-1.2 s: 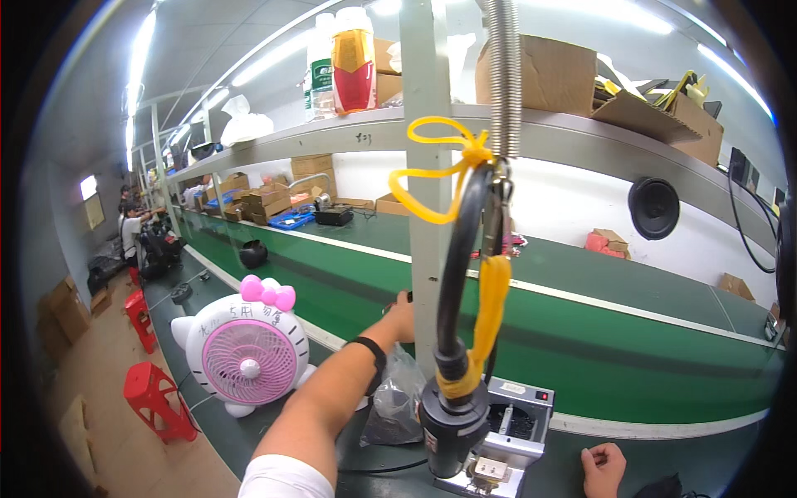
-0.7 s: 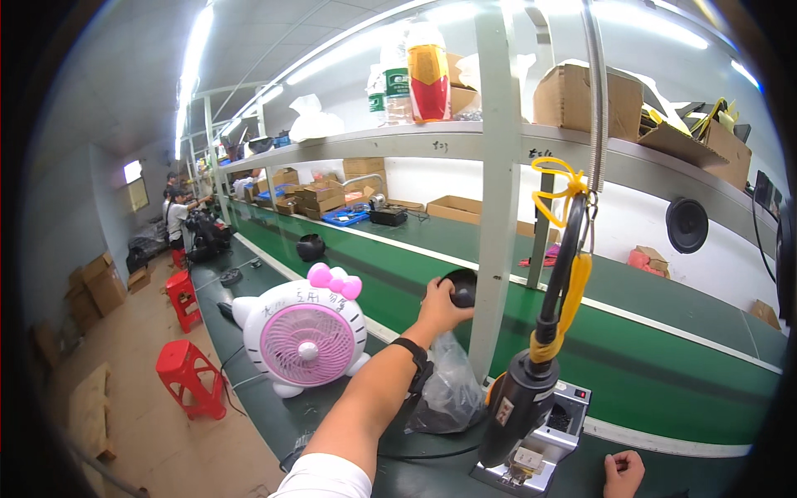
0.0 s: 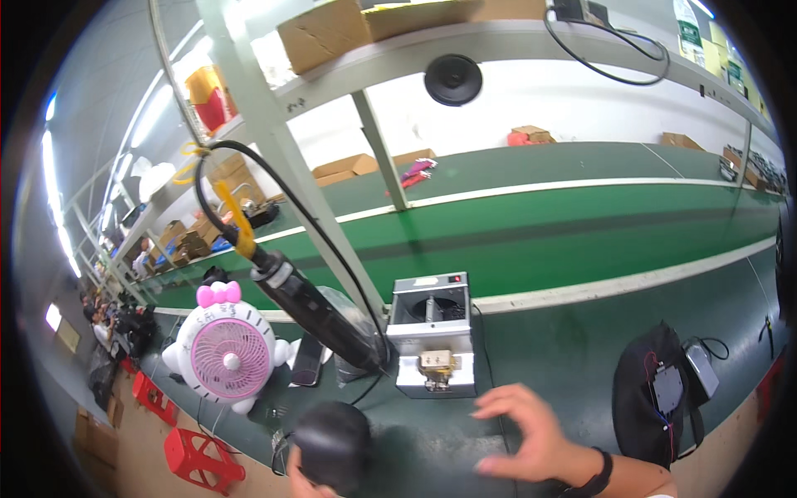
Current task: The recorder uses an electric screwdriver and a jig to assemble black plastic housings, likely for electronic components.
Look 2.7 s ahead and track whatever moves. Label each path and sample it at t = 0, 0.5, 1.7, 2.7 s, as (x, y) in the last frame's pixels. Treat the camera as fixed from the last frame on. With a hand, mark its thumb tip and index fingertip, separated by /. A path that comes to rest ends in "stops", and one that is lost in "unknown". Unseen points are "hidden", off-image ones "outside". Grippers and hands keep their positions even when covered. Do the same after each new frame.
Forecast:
round black plastic housing: (331, 446) (507, 420) (508, 398) (512, 382)
black and orange electric screwdriver: (311, 311) (311, 311) (390, 360) (437, 357)
left hand: (335, 491)/(312, 435) (388, 364)/(303, 312) (365, 384)/(444, 335) (436, 385)/(482, 330)
right hand: (485, 463)/(489, 412) (520, 443)/(521, 373) (512, 436)/(513, 365) (517, 403)/(517, 353)

